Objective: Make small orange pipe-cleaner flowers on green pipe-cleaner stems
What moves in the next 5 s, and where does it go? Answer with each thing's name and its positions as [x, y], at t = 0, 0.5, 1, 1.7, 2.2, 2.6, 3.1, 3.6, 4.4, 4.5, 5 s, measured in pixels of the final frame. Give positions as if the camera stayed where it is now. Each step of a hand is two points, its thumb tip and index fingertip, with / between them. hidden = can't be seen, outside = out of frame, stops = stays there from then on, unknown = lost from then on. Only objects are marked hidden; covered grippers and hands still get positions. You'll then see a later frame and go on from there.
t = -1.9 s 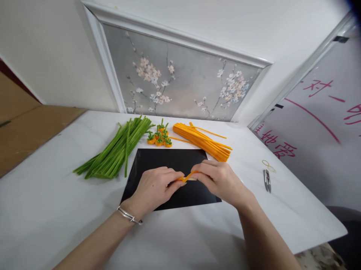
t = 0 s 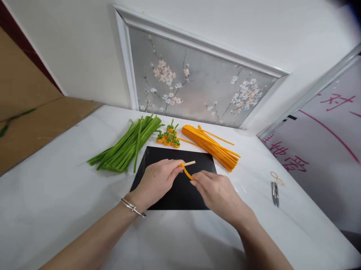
orange pipe cleaner: [186, 170] [194, 179] [193, 179] [192, 171] [197, 181] [198, 178] [188, 166] [188, 166] [197, 183] [200, 186] [188, 167]
thin wooden stick: [183, 165] [189, 180] [195, 179] [185, 165] [192, 182] [194, 182] [186, 164] [183, 163] [191, 185] [193, 189] [187, 166]
left hand: [182, 168]/[186, 167] [189, 180]/[190, 180] [190, 180]/[198, 175] [188, 167]/[187, 180] [194, 185]/[195, 185] [195, 184]/[195, 185] [189, 170]/[189, 176] [187, 166]/[186, 177] [194, 188]/[198, 190] [196, 189]/[199, 192] [189, 172]/[193, 165]
right hand: [195, 180]/[193, 185] [200, 171]/[199, 173] [199, 176]/[199, 181] [202, 181]/[193, 179] [198, 175]/[198, 176] [200, 163]/[203, 170] [203, 161]/[200, 156] [206, 174]/[191, 177] [197, 170]/[199, 174] [198, 167]/[202, 172] [198, 166]/[200, 170]

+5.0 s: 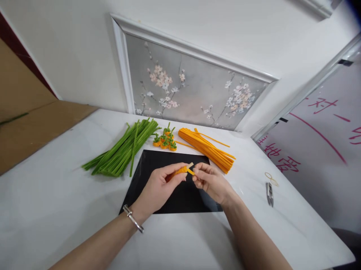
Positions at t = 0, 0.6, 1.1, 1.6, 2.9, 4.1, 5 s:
orange pipe cleaner: [184, 170] [184, 170] [192, 183] [186, 175] [185, 182] [187, 178] [188, 178]
thin wooden stick: [184, 170] [183, 169] [188, 184] [185, 176] [180, 182] [182, 180] [184, 179]
left hand: [186, 175]/[189, 168] [186, 172]/[189, 176] [188, 185]/[194, 187] [188, 180]/[193, 168] [188, 182]/[189, 190] [186, 179]/[188, 185] [187, 181]/[184, 192]
right hand: [195, 169]/[196, 173] [195, 178]/[187, 180] [194, 173]/[193, 174] [195, 166]/[199, 181] [191, 178]/[191, 181] [189, 175]/[191, 181] [192, 177]/[191, 180]

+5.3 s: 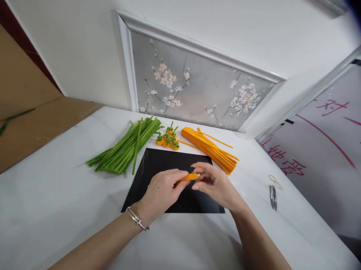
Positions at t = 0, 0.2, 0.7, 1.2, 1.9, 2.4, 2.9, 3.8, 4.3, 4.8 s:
orange pipe cleaner: [190, 177] [189, 179] [191, 175] [191, 178] [192, 180] [190, 185] [193, 185] [193, 182] [193, 180] [194, 183]
thin wooden stick: [187, 178] [185, 180] [190, 175] [190, 178] [190, 181] [189, 185] [191, 185] [192, 182] [192, 181] [193, 184]
left hand: [186, 179]/[189, 184] [187, 182]/[190, 179] [184, 177]/[186, 179] [185, 179]/[188, 179] [190, 183]/[191, 185] [192, 186]/[189, 199] [192, 189]/[191, 189] [193, 187]/[191, 197] [192, 183]/[192, 189] [197, 189]/[197, 202]
right hand: [192, 184]/[191, 170] [196, 180]/[192, 178] [201, 179]/[198, 171] [199, 177]/[193, 174] [198, 181]/[193, 181] [199, 183]/[190, 187] [196, 185]/[189, 188] [200, 182]/[193, 182] [200, 179]/[195, 178] [201, 182]/[195, 182]

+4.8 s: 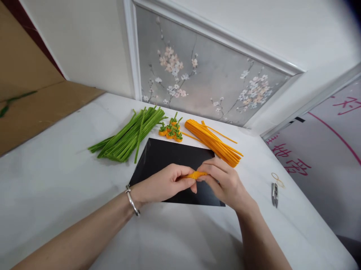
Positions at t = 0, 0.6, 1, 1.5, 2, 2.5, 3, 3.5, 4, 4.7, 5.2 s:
orange pipe cleaner: [196, 175] [197, 171] [196, 173] [198, 174] [194, 173] [194, 172] [195, 166] [193, 167] [194, 164] [189, 165] [185, 165]
thin wooden stick: [194, 175] [195, 171] [195, 174] [197, 174] [193, 173] [193, 172] [190, 166] [192, 167] [193, 164] [188, 165] [184, 166]
left hand: [199, 180]/[197, 193] [194, 174]/[193, 187] [190, 176]/[191, 184] [186, 175]/[190, 180] [189, 175]/[193, 178] [192, 176]/[195, 174] [187, 168]/[192, 167] [187, 167]/[192, 163] [183, 165]/[186, 163] [186, 171]/[189, 163] [186, 169]/[188, 165]
right hand: [203, 174]/[197, 174] [204, 175]/[197, 168] [201, 173]/[196, 174] [199, 175]/[195, 176] [202, 174]/[198, 175] [202, 172]/[198, 173] [202, 170]/[201, 162] [197, 171]/[197, 161] [211, 161]/[206, 162] [203, 160]/[199, 163] [198, 162]/[196, 166]

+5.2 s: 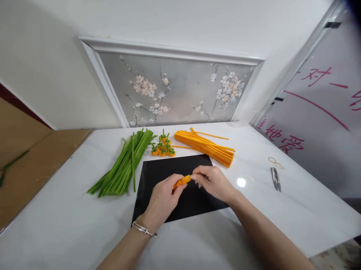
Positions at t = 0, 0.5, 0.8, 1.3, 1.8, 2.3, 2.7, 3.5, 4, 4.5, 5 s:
orange pipe cleaner: [182, 181] [187, 183] [185, 186] [189, 180] [187, 181] [185, 186] [177, 198] [188, 183] [186, 181] [187, 178] [183, 184]
thin wooden stick: [182, 182] [185, 184] [183, 187] [187, 181] [186, 182] [184, 186] [174, 202] [187, 185] [184, 182] [185, 179] [182, 185]
left hand: [185, 184]/[186, 179] [185, 186]/[186, 184] [185, 191]/[186, 177] [181, 184]/[186, 180] [183, 186]/[186, 182] [189, 190]/[190, 183] [182, 177]/[188, 189] [187, 185]/[187, 194] [187, 187]/[187, 185] [180, 182]/[183, 183] [184, 186]/[186, 186]
right hand: [193, 175]/[192, 179] [190, 182]/[187, 186] [189, 186]/[184, 184] [193, 181]/[189, 175] [192, 182]/[188, 178] [193, 178]/[191, 183] [192, 181]/[190, 184] [197, 175]/[196, 176] [198, 171]/[197, 174] [199, 170]/[199, 173] [190, 181]/[188, 180]

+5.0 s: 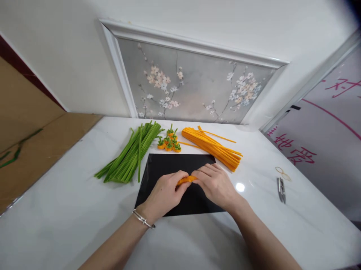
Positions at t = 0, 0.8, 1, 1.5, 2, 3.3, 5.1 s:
thin wooden stick: [186, 181] [190, 182] [190, 181] [190, 180] [187, 181] [195, 176] [199, 158]
left hand: [188, 182]/[190, 183] [187, 182]/[191, 184] [187, 181]/[193, 180] [188, 180]/[192, 179] [189, 183]/[191, 185] [184, 181]/[185, 186] [177, 187]/[180, 182]
right hand: [194, 178]/[192, 177] [195, 180]/[195, 183] [195, 179]/[196, 184] [196, 178]/[195, 179] [195, 180]/[193, 179] [207, 171]/[204, 174] [147, 176]/[135, 179]

